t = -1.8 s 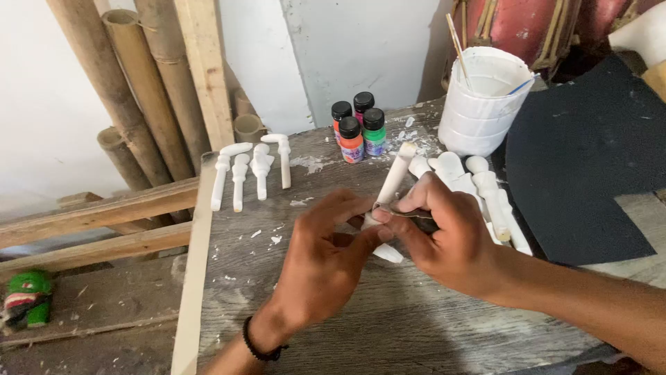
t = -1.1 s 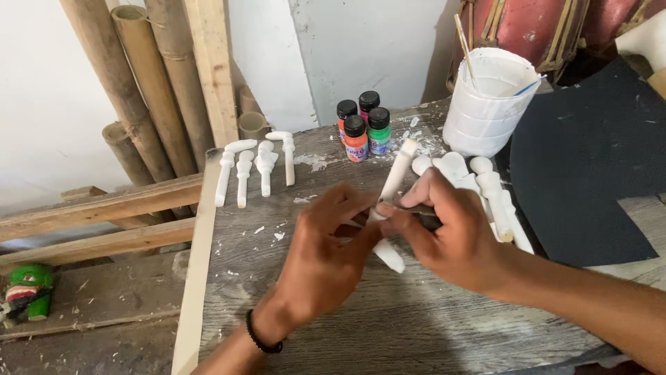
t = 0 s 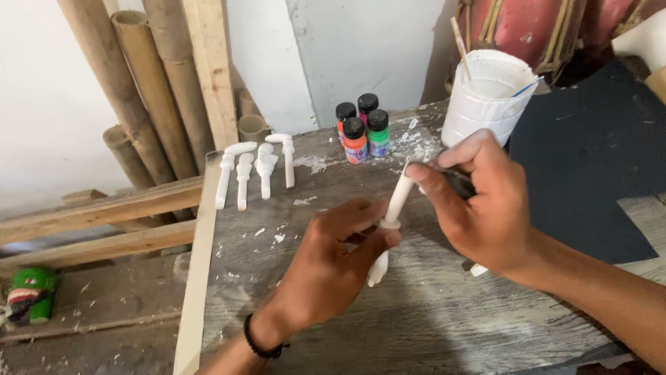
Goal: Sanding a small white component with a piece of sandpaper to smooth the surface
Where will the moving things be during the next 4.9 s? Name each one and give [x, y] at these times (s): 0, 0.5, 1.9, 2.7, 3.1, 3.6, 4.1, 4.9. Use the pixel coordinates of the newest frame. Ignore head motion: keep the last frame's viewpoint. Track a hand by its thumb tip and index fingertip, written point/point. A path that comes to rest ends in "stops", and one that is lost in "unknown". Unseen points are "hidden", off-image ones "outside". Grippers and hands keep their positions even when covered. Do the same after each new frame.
white carved puppet arm: [392, 214] [387, 211] [380, 199] [382, 192] [384, 177] [397, 179] [384, 169] [404, 188]
small gray piece of sandpaper: [450, 179] [437, 197] [445, 186] [439, 242] [472, 194] [479, 159] [457, 155] [416, 174]
left hand: [397, 232]/[394, 240] [394, 229]/[398, 225] [381, 214]/[377, 189] [353, 191]/[361, 167] [357, 194]/[361, 164] [379, 216]/[368, 188] [377, 213]/[348, 175] [401, 232]/[388, 206]
right hand: [416, 173]/[448, 173] [400, 201]/[424, 193] [404, 187]/[427, 148] [411, 244]/[449, 231] [438, 190]/[489, 160] [448, 151]/[462, 106] [446, 160]/[452, 154] [417, 184]/[421, 179]

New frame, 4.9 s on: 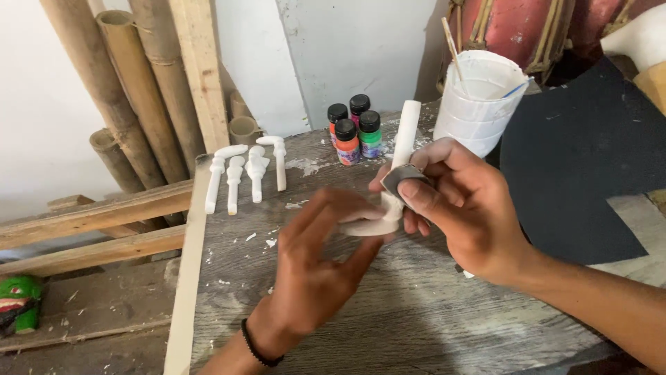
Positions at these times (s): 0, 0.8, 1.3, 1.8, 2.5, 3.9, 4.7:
white carved puppet arm: [393, 193] [355, 173] [363, 181] [349, 187] [355, 200] stops
small gray piece of sandpaper: [405, 178] [417, 190] [398, 209] [394, 214] [428, 225] [417, 236] [418, 240]
left hand: [391, 237]/[377, 211] [363, 212]/[355, 208] [362, 222]/[346, 228] [371, 225]/[346, 231] [377, 243]/[355, 253] [384, 235]/[358, 251] [383, 237]/[357, 252]
right hand: [406, 188]/[410, 183] [417, 192]/[427, 189] [408, 211]/[412, 226] [391, 218]/[407, 231] [397, 226]/[412, 223] [384, 236]/[413, 240] [384, 240]/[405, 247]

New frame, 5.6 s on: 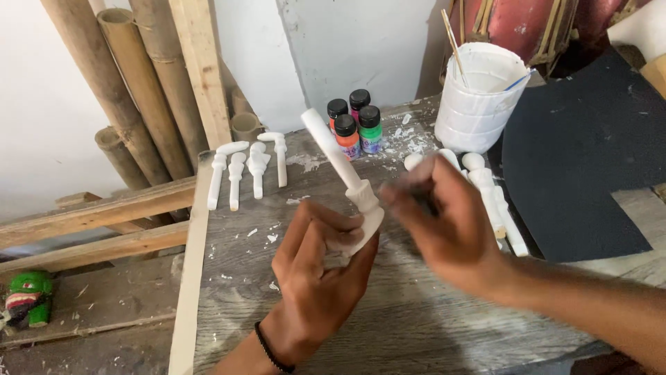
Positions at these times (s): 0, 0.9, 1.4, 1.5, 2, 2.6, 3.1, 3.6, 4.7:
white carved puppet arm: [356, 187] [377, 186] [386, 176] [388, 174] [397, 166] [393, 163] [371, 192] [381, 219] [373, 225]
small gray piece of sandpaper: [416, 196] [424, 203] [428, 192] [431, 191] [436, 186] [432, 181] [415, 193] [409, 217] [411, 259]
left hand: [375, 227]/[350, 244] [390, 227]/[375, 211] [372, 227]/[385, 200] [367, 228]/[380, 200] [351, 222]/[362, 207] [372, 218]/[371, 204] [343, 199]/[354, 188] [366, 214]/[375, 200] [366, 218]/[377, 207]
right hand: [386, 197]/[403, 205] [387, 204]/[377, 196] [393, 189]/[379, 188] [394, 186]/[381, 186] [411, 180]/[383, 172] [405, 174]/[404, 194] [382, 190]/[376, 216] [388, 177]/[397, 222] [372, 257]/[407, 262]

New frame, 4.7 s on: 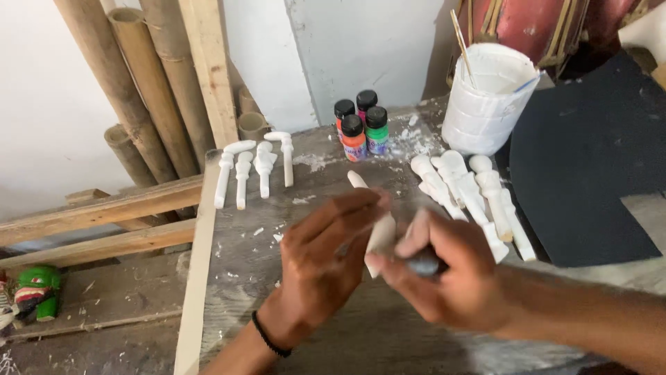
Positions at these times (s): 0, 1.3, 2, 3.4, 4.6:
white carved puppet arm: [382, 228] [384, 238] [380, 247] [385, 241] [363, 225]
small gray piece of sandpaper: [419, 262] [419, 279] [435, 246] [418, 277] [385, 246]
left hand: [375, 221]/[387, 211] [387, 231]/[389, 221] [381, 232]/[388, 221] [379, 232]/[390, 232] [369, 216]/[369, 196]
right hand: [380, 260]/[415, 265] [377, 278]/[412, 277] [397, 241]/[433, 245] [379, 269]/[416, 267] [388, 266]/[385, 253]

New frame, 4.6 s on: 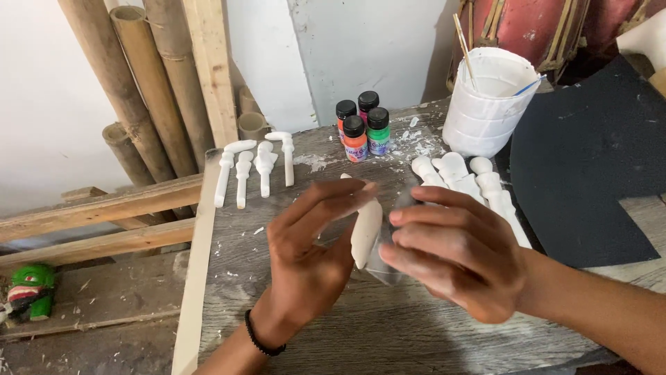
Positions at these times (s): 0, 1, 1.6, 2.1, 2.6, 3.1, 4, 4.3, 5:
white carved puppet arm: [367, 221] [370, 224] [371, 217] [364, 218] [368, 223] [367, 226] [377, 228] [382, 238] [389, 235]
small gray piece of sandpaper: [389, 242] [397, 202] [390, 227] [389, 217] [399, 197] [396, 205] [440, 217] [433, 225] [430, 262]
left hand: [373, 212]/[374, 192] [362, 211]/[377, 193] [360, 213]/[376, 192] [353, 205]/[369, 185] [363, 207]/[376, 192] [365, 209]/[376, 193] [371, 215]/[378, 203] [376, 218]/[386, 207] [378, 222]/[395, 209]
right hand: [392, 262]/[390, 249] [387, 244]/[392, 231] [389, 288]/[379, 268] [388, 249]/[385, 239] [396, 232]/[385, 224] [391, 252]/[385, 240] [430, 218]/[418, 207] [398, 231]/[423, 227] [396, 253]/[425, 267]

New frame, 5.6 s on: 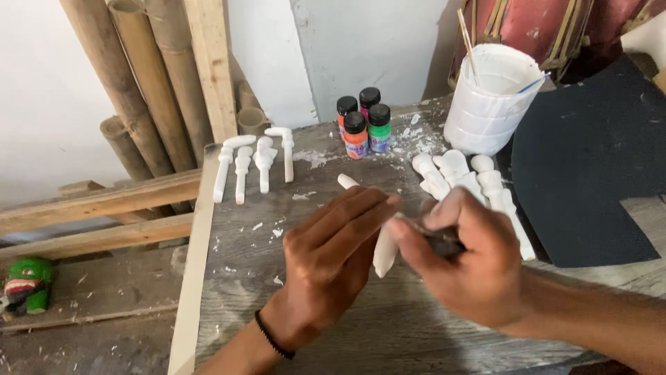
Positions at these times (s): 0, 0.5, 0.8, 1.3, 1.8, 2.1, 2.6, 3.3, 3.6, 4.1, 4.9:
white carved puppet arm: [386, 237] [393, 229] [387, 235] [391, 228] [383, 226] [381, 228] [383, 224] [382, 232] [384, 226] [385, 233] [389, 226]
small gray piece of sandpaper: [437, 237] [430, 266] [436, 249] [427, 266] [438, 248] [435, 235] [429, 266] [433, 230] [431, 242] [433, 231] [426, 271]
right hand: [398, 231]/[442, 242] [390, 252]/[422, 269] [395, 241]/[434, 250] [383, 256]/[423, 264] [393, 243]/[432, 256] [400, 228]/[442, 238] [386, 260]/[424, 267] [389, 235]/[427, 241] [391, 233]/[425, 240] [393, 226]/[429, 231] [387, 260]/[423, 269]

